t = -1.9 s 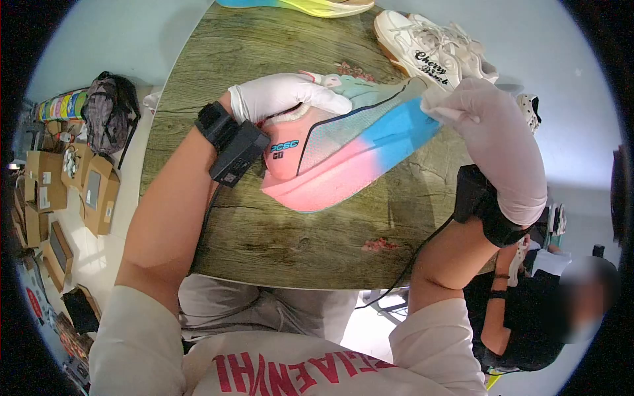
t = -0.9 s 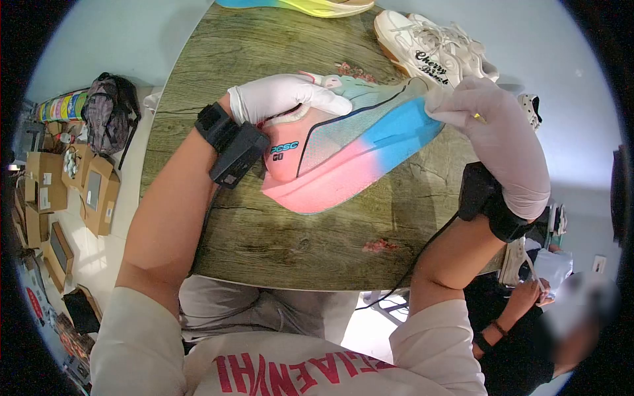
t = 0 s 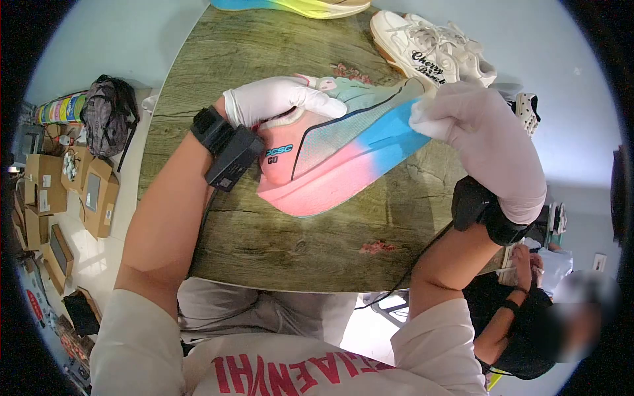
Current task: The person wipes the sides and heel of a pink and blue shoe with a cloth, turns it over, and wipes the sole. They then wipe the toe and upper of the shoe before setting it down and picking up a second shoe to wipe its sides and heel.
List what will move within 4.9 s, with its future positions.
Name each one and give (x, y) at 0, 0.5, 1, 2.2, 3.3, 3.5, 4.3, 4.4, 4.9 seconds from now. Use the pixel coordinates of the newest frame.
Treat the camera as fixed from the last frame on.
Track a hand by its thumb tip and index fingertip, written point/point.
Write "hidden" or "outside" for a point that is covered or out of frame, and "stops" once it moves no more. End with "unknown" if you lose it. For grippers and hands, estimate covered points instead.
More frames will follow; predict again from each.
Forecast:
pink and blue running shoe: (343, 148) (344, 147) (343, 147) (343, 145) (384, 103) (378, 102) (355, 150) (356, 151) (370, 126)
white wiping cloth: (424, 116) (460, 87) (413, 104) (391, 113) (268, 172) (273, 181) (272, 219) (277, 227) (267, 174)
left hand: (345, 108)/(348, 109) (341, 105)/(334, 106) (339, 107)/(340, 106) (338, 107)/(346, 108) (334, 105)/(345, 113) (338, 86)/(347, 99) (345, 106)/(341, 123) (348, 106)/(344, 122) (351, 98)/(345, 124)
right hand: (429, 124)/(423, 112) (476, 81)/(471, 70) (433, 121)/(430, 102) (419, 132)/(393, 99) (298, 177)/(267, 160) (311, 190)/(275, 177) (309, 236)/(285, 218) (320, 244)/(291, 224) (303, 206)/(276, 181)

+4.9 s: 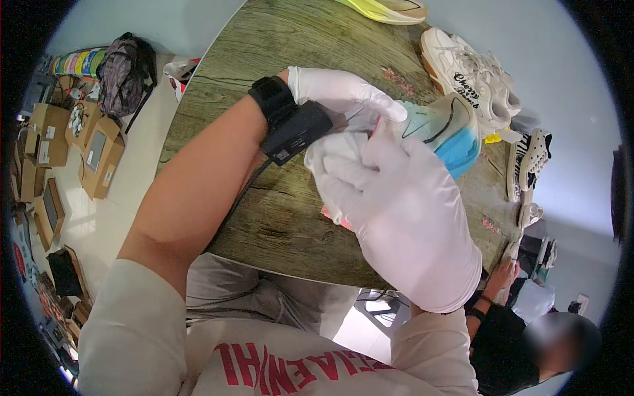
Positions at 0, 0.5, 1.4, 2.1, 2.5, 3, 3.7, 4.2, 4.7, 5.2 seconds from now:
pink and blue running shoe: (418, 134) (418, 127) (414, 135) (405, 150) (398, 162) (389, 166) (393, 162) (368, 175) (346, 178) (338, 178)
white wiping cloth: (327, 158) (324, 176) (352, 179) (325, 194) (438, 142) (408, 123) (399, 112) (383, 143) (365, 159) (358, 167)
left hand: (406, 104)/(395, 127) (407, 114)/(395, 143) (394, 121)/(396, 140) (397, 117)/(394, 132) (402, 108)/(399, 123) (398, 70)/(407, 79) (407, 69)/(421, 98) (412, 65)/(419, 122) (418, 65)/(404, 121) (413, 103)/(405, 129)
right hand: (358, 196)/(335, 168) (364, 210)/(338, 184) (383, 222)/(366, 192) (359, 226)/(352, 214) (463, 182)/(445, 157) (432, 136)/(420, 112) (416, 126)/(411, 112) (409, 156)/(399, 140) (386, 177)/(384, 168) (381, 187)/(375, 176)

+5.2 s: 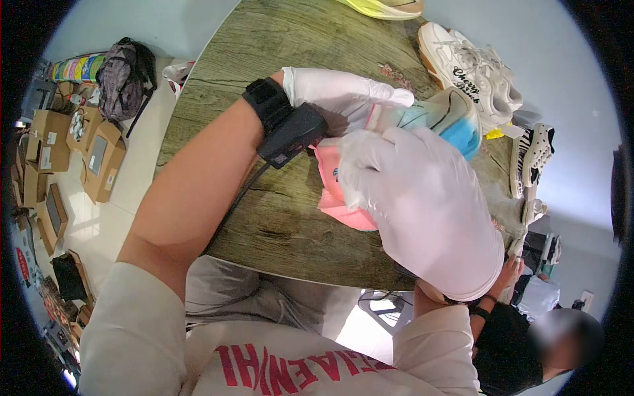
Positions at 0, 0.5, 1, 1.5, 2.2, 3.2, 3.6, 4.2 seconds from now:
pink and blue running shoe: (335, 178) (399, 140) (382, 156) (378, 163) (389, 166) (391, 169) (391, 168) (386, 168)
white wiping cloth: (353, 166) (345, 208) (393, 173) (410, 155) (473, 126) (472, 108) (475, 111) (481, 124)
left hand: (409, 99)/(403, 126) (392, 146)/(388, 152) (392, 141)/(391, 145) (382, 141)/(366, 132) (383, 137)/(363, 133) (376, 143)/(365, 137) (387, 139)/(373, 137) (383, 135)/(354, 123)
right hand: (376, 187)/(371, 176) (375, 212)/(359, 209) (425, 178)/(412, 180) (445, 161)/(426, 154) (501, 126)/(489, 120) (486, 115)/(480, 106) (481, 115)/(476, 109) (485, 128)/(479, 122)

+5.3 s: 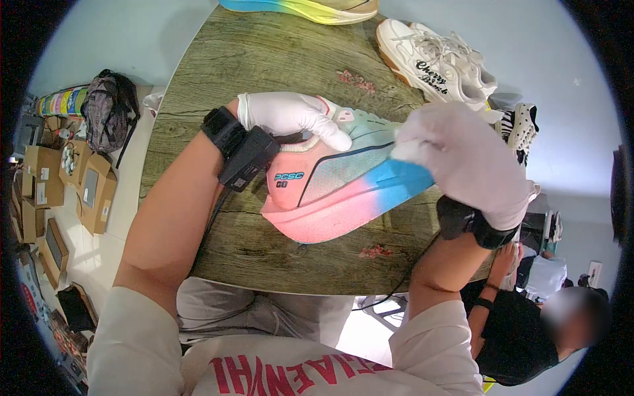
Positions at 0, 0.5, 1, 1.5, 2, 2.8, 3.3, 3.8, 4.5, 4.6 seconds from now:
white wiping cloth: (406, 146) (464, 105) (412, 133) (386, 146) (424, 127) (424, 136) (422, 136) (417, 138) (388, 155) (385, 158)
left hand: (347, 141)/(323, 142) (348, 142)/(325, 143) (348, 142)/(325, 146) (348, 144)/(322, 152) (347, 144)/(319, 144) (349, 144)/(323, 147) (349, 145)/(326, 145) stops
right hand: (416, 146)/(407, 146) (475, 103)/(465, 93) (420, 136)/(417, 129) (406, 149)/(404, 148) (456, 133)/(437, 122) (444, 138)/(432, 130) (442, 140)/(428, 133) (437, 141)/(425, 135) (407, 157)/(399, 153) (405, 158)/(397, 155)

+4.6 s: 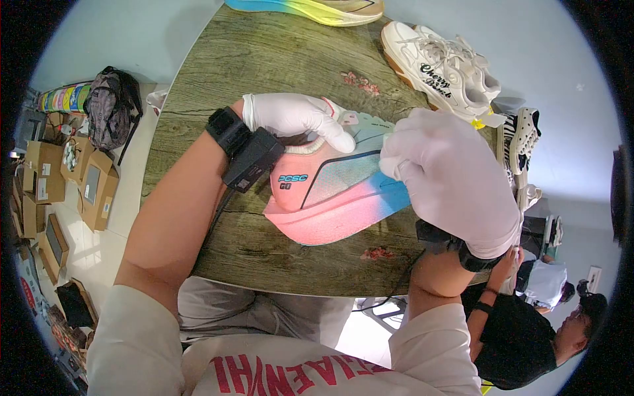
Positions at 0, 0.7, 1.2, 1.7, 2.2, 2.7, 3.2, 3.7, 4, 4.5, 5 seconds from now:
pink and blue running shoe: (355, 178) (334, 180) (351, 177) (328, 145) (344, 164) (350, 196) (356, 196) (366, 197) (348, 196) (365, 197) (367, 199)
white wiping cloth: (390, 158) (352, 178) (440, 124) (513, 148) (453, 134) (433, 125) (430, 126) (437, 142) (447, 153) (427, 125) (427, 126)
left hand: (352, 145)/(336, 148) (348, 144)/(340, 151) (345, 152)/(350, 153) (271, 201)/(288, 170) (319, 122)/(336, 92) (374, 144)/(367, 141) (382, 140)/(367, 145) (400, 149)/(400, 140) (387, 136)/(384, 121) (414, 113)/(417, 134) (415, 112)/(416, 138)
right hand: (410, 159)/(402, 156) (368, 188)/(371, 183) (450, 193)/(436, 170) (511, 154)/(517, 141) (459, 134)/(458, 124) (442, 131)/(440, 119) (441, 142)/(432, 129) (457, 163)/(439, 154) (464, 171)/(447, 163) (433, 146)/(426, 131) (433, 151)/(426, 142)

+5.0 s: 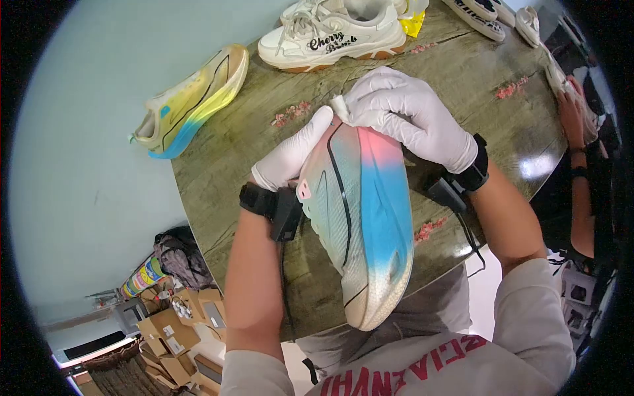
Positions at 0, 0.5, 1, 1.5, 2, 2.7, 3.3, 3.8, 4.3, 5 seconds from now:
pink and blue running shoe: (361, 212) (362, 209) (361, 211) (358, 214) (355, 220) (377, 218) (383, 213) (390, 208) (393, 197) (390, 195)
white wiping cloth: (343, 109) (347, 120) (350, 140) (343, 168) (341, 187) (344, 216) (353, 254) (360, 261) (363, 272) (370, 294)
left hand: (327, 106)/(357, 117) (327, 107)/(363, 117) (329, 109)/(366, 111) (324, 108)/(353, 112) (327, 107)/(356, 113) (333, 105)/(353, 114) (334, 107)/(357, 122) (347, 94)/(366, 108) (344, 109)/(368, 115) (342, 104)/(368, 104)
right hand: (369, 123)/(360, 118) (377, 138)/(372, 137) (382, 164)/(387, 161) (380, 198)/(383, 186) (383, 243)/(372, 199) (379, 257)/(368, 224) (368, 288)/(374, 264) (370, 283)/(367, 261) (376, 294)/(367, 275) (386, 314)/(379, 306)

